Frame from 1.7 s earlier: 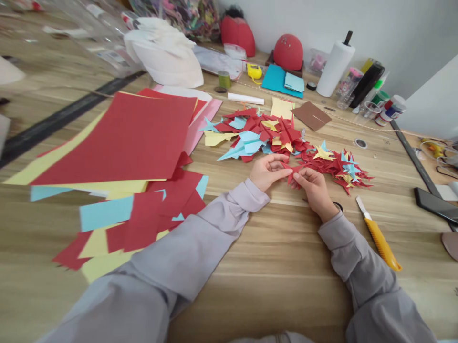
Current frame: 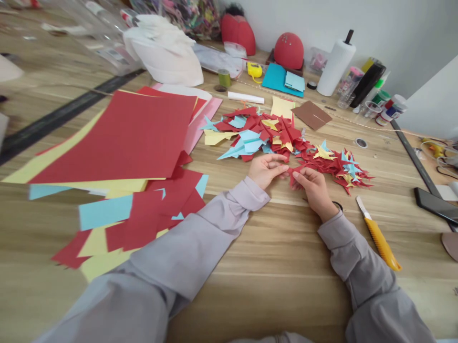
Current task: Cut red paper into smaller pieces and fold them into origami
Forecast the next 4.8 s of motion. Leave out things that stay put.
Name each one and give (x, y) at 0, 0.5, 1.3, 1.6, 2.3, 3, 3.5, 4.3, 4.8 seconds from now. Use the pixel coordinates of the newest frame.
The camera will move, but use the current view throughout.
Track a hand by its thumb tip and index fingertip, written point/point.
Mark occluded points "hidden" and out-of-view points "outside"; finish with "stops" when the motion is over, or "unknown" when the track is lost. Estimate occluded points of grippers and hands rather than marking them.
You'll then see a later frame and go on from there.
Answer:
left hand: (294, 167)/(287, 160) (291, 164)/(287, 160) (289, 165)/(282, 155) (288, 164)/(282, 156) (288, 164)/(282, 156) (288, 165)/(284, 161) (289, 163)/(283, 158) (286, 162)/(283, 158) (297, 174)/(289, 164)

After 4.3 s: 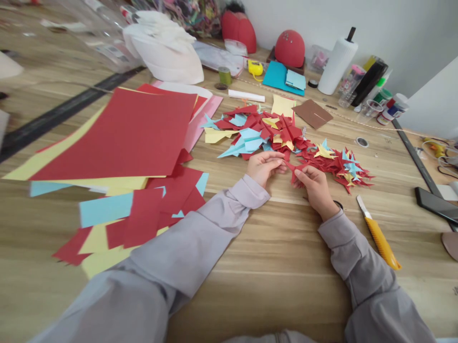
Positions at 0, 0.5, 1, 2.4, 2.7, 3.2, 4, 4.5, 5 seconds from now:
left hand: (286, 161)/(284, 156) (297, 173)/(290, 163) (293, 169)/(290, 161) (291, 164)/(288, 158) (294, 173)/(290, 161) (294, 170)/(288, 157) (294, 176)/(292, 160) (294, 174)/(294, 158) (297, 177)/(293, 159)

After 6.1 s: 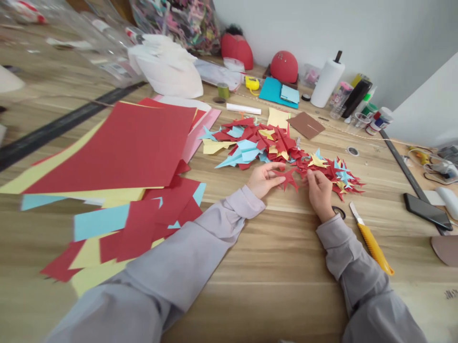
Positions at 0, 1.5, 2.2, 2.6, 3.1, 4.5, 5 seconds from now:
left hand: (289, 179)/(286, 167) (290, 181)/(287, 177) stops
right hand: (308, 171)/(305, 181) (295, 177)/(297, 175) (292, 180)/(295, 181) (290, 182)/(293, 182) (288, 185)/(291, 184) (290, 185)/(288, 182) (293, 185)/(289, 190)

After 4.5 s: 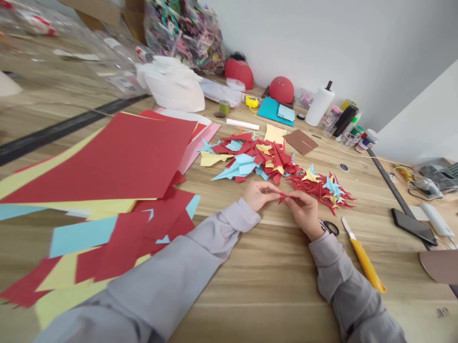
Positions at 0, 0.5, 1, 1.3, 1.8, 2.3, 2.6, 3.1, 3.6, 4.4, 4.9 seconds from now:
left hand: (285, 197)/(280, 194) (288, 200)/(282, 194) (287, 201)/(279, 195) (287, 199)/(279, 193) (287, 197)/(281, 192) (285, 200)/(281, 191) (288, 201)/(283, 191) (287, 198)/(282, 195) (287, 196)/(285, 200) stops

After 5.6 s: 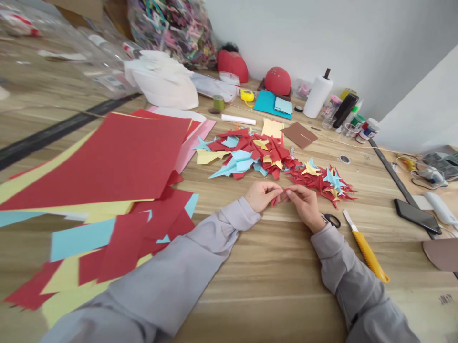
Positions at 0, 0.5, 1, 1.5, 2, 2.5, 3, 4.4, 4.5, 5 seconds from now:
left hand: (288, 191)/(282, 197) (289, 190)/(284, 199) (286, 191)/(282, 197) (281, 189)/(283, 192) (278, 191)/(280, 193) (278, 191)/(280, 192) (279, 191)/(280, 194) (282, 190)/(282, 192) stops

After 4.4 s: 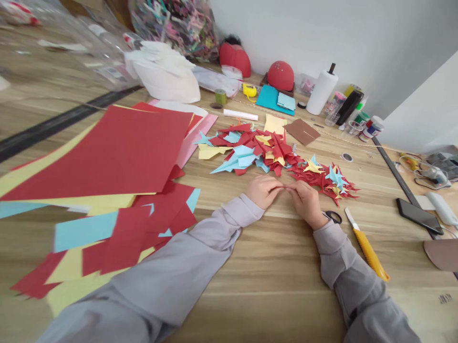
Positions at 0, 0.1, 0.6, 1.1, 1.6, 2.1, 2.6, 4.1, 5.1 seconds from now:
left hand: (284, 187)/(283, 188) (285, 187)/(284, 182) (284, 187)/(283, 185) (284, 188)/(283, 187) (285, 189)/(283, 190) (283, 185)/(284, 188) (287, 194)/(285, 187) (284, 188)/(281, 177) (285, 193)/(285, 182)

